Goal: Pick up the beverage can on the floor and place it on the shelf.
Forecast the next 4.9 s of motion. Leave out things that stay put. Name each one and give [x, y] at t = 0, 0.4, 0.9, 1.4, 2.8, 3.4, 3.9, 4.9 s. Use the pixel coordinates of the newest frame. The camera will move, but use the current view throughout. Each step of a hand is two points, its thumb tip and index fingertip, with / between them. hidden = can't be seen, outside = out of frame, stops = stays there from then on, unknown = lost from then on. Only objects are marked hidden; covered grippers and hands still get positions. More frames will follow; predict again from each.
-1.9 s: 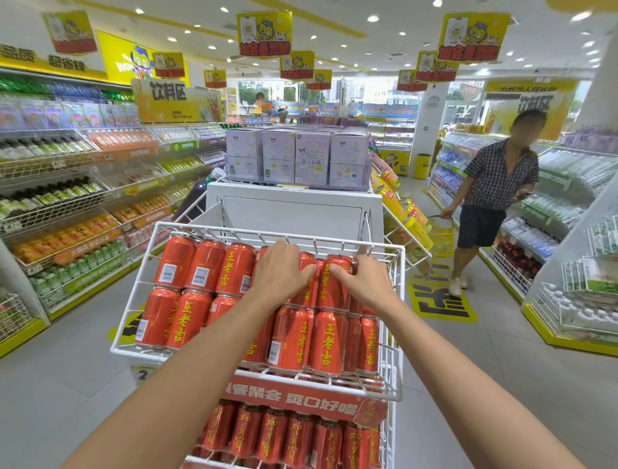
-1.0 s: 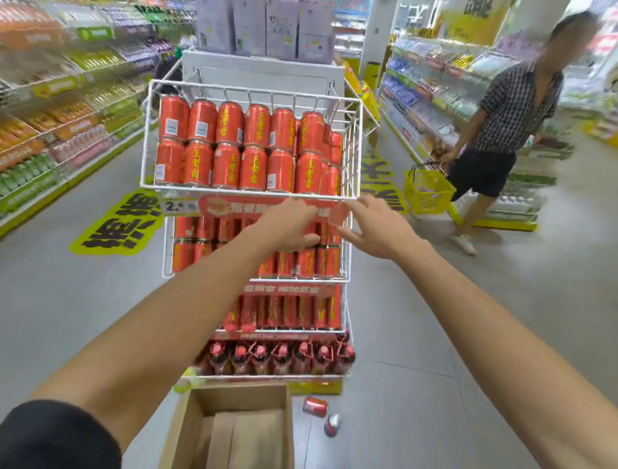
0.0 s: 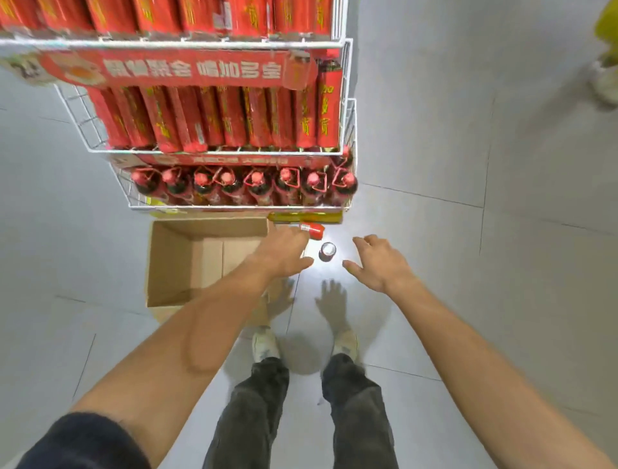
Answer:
red beverage can: [312, 231] [312, 231] [316, 237] [317, 232] [291, 143] hidden hidden hidden
red beverage can: [327, 251] [327, 251] [325, 254] [327, 247] [331, 162] hidden hidden hidden
left hand: [311, 256]/[306, 238] [310, 250]/[304, 239] [312, 244]/[311, 232] [315, 239]/[315, 225] [293, 166]/[282, 133] unknown
right hand: [345, 261]/[358, 244] [328, 260]/[340, 247] [323, 256]/[334, 244] [322, 252]/[330, 241] [321, 174]/[336, 137] unknown

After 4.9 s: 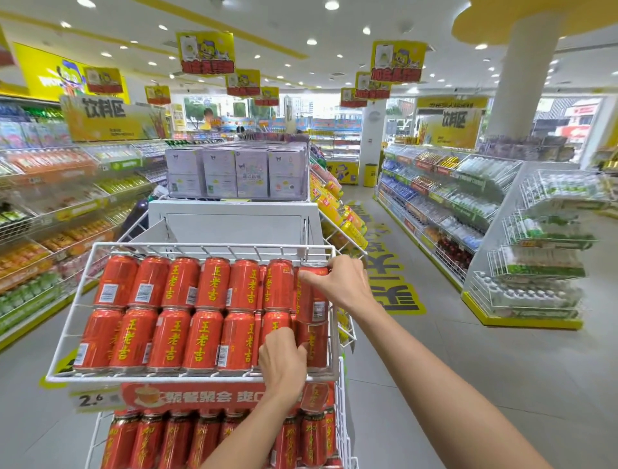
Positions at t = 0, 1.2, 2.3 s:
left hand: [304, 340]/[297, 346] [279, 350]/[268, 320] [267, 341]/[254, 321]
right hand: [298, 270]/[324, 287] [304, 264]/[310, 262] [286, 281]/[304, 272]

